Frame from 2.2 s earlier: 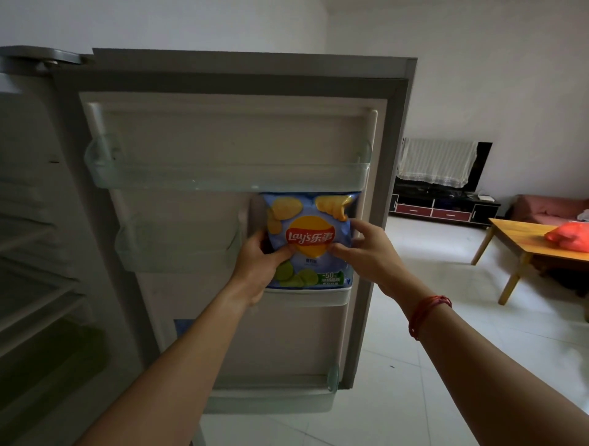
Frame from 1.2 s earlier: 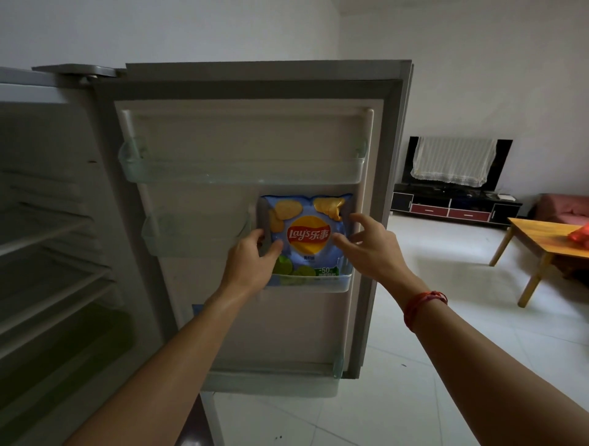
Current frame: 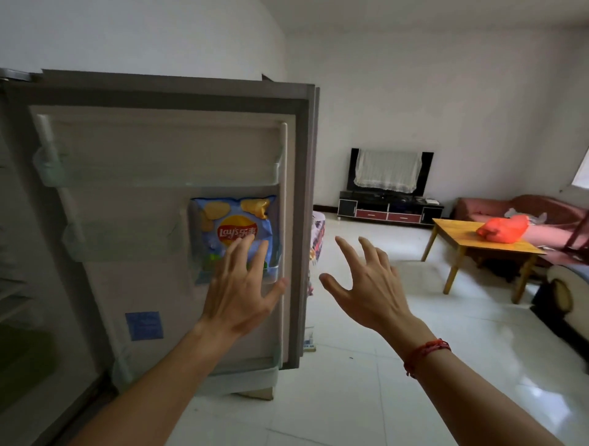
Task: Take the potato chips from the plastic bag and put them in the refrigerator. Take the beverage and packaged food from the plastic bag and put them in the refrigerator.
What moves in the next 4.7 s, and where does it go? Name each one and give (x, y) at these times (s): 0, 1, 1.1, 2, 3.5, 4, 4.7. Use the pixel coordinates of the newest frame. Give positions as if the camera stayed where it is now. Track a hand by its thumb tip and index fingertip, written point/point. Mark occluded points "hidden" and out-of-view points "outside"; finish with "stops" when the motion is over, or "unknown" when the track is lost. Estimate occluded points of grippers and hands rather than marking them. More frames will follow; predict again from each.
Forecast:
left hand: (285, 275)/(264, 243) (481, 354)/(459, 305) (493, 352)/(469, 304) (538, 315)/(512, 284) (537, 223)/(527, 216) (524, 216)/(516, 210) (524, 205)/(518, 200)
right hand: (322, 273)/(340, 233) (556, 383)/outside (571, 383)/outside outside (563, 233)/(575, 224) (548, 221)/(558, 214) (544, 208)/(551, 203)

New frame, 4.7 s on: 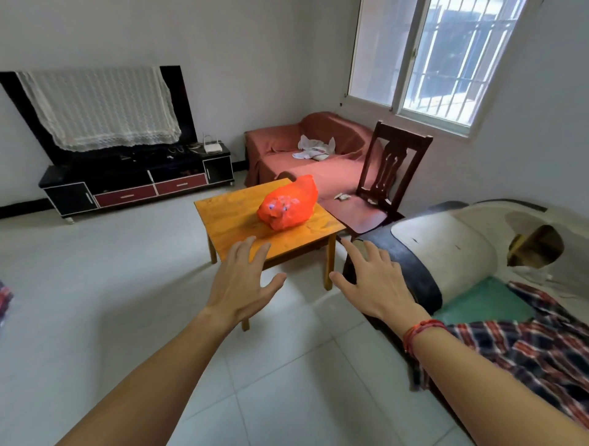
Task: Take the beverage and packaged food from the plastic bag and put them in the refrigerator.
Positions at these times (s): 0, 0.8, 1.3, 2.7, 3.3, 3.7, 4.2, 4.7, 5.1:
purple and blue drink can: hidden (277, 209) (277, 209) (277, 209) (277, 209) (276, 210) (276, 217) (279, 212) (280, 195)
white and brown food packet: hidden hidden hidden hidden (279, 189) (279, 189) (277, 195) (283, 184) (291, 169)
red plastic bag: (288, 204) (288, 204) (288, 204) (288, 204) (281, 194) (283, 195) (284, 193) (284, 177) (284, 177)
left hand: (283, 273)/(266, 243) (280, 188)/(270, 179) (277, 175)/(269, 169) (283, 194)/(286, 193) (268, 196)/(268, 196) (277, 199)/(275, 202) (280, 201)/(268, 213) (282, 200)/(275, 204) (286, 184)/(277, 187)
right hand: (333, 271)/(344, 239) (306, 189)/(312, 175) (297, 176)/(302, 166) (294, 185)/(292, 183) (288, 184)/(285, 187) (283, 194)/(285, 197) (280, 202)/(281, 198) (284, 193)/(285, 189) (294, 178)/(296, 181)

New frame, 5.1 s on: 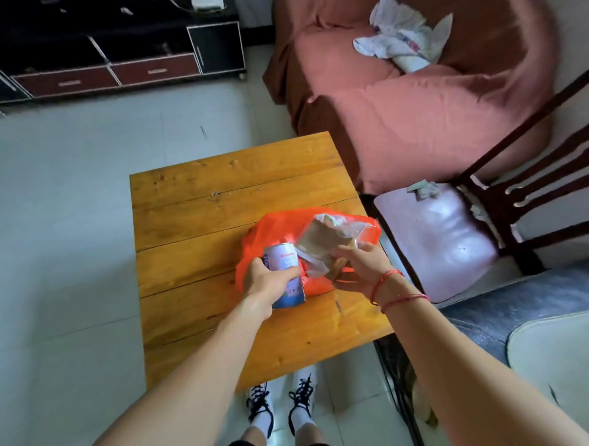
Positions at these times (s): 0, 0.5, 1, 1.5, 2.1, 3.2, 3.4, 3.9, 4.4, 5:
purple and blue drink can: (284, 275) (235, 177) hidden hidden hidden hidden hidden hidden hidden hidden
white and brown food packet: (328, 245) (383, 118) hidden hidden hidden hidden hidden hidden hidden hidden
left hand: (303, 269)/(279, 263) (252, 186)/(228, 147) unknown
right hand: (330, 253)/(335, 248) (384, 165)/(391, 124) unknown

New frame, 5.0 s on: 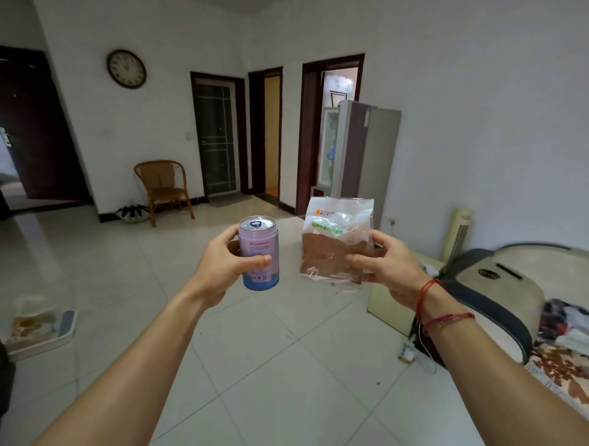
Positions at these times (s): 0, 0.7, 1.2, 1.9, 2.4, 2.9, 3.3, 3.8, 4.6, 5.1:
purple and blue drink can: (260, 254) (257, 191) (250, 167) (268, 153) (272, 151) (282, 146) (297, 143) (316, 139) (334, 134) (343, 132)
white and brown food packet: (337, 240) (299, 186) (282, 169) (291, 155) (292, 152) (300, 146) (313, 143) (329, 138) (344, 134) (354, 131)
left hand: (271, 258)/(261, 227) (265, 191)/(257, 176) (255, 168)/(251, 157) (271, 154)/(268, 145) (274, 152)/(272, 145) (283, 146)/(282, 140) (298, 144)/(299, 138) (317, 140)/(318, 135) (334, 134)/(335, 130) (344, 132)/(344, 128)
right hand: (345, 260)/(346, 239) (304, 194)/(303, 182) (284, 174)/(285, 166) (293, 159)/(294, 154) (294, 155)/(293, 150) (299, 149)/(301, 144) (313, 145)/(316, 142) (329, 141)/(331, 138) (344, 136)/(348, 133) (354, 133)/(361, 130)

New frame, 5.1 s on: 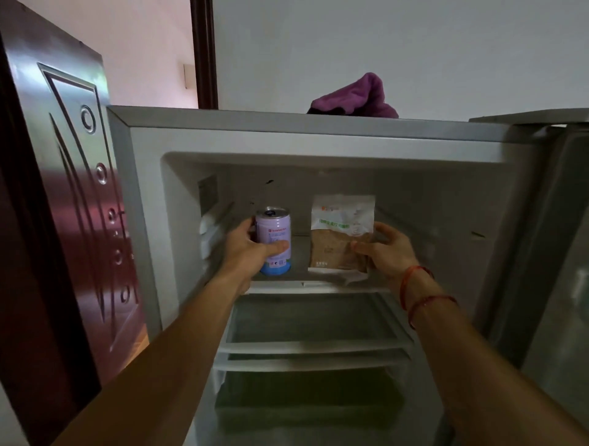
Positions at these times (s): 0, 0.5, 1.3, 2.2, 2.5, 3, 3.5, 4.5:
white and brown food packet: (341, 235) (333, 226) (327, 228) stops
left hand: (286, 246)/(274, 224) (289, 238)/(282, 223) (289, 239)/(283, 225) (288, 252)/(268, 227) (288, 278)/(262, 242) (288, 306)/(261, 259) (287, 344)/(253, 288) unknown
right hand: (349, 246)/(363, 225) (340, 237)/(344, 222) (335, 250)/(339, 232) (337, 248)/(360, 227) (334, 272)/(356, 239) (333, 297)/(350, 255) (340, 329)/(356, 277) unknown

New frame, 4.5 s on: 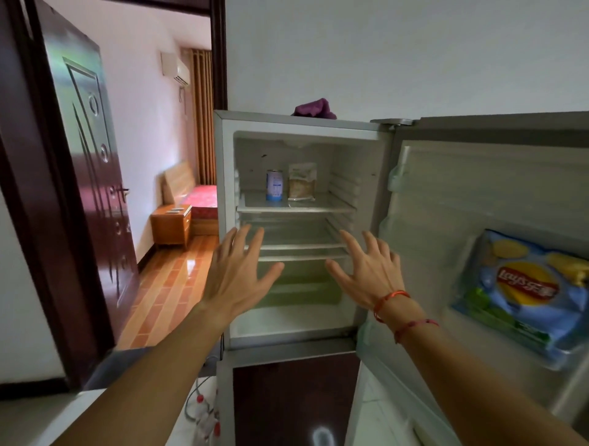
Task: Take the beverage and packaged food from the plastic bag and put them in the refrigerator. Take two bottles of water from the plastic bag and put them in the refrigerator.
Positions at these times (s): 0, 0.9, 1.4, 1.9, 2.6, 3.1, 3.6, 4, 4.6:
left hand: (280, 260)/(260, 228) (428, 325)/(392, 274) outside unknown
right hand: (329, 259)/(343, 228) (480, 325)/(497, 278) outside unknown

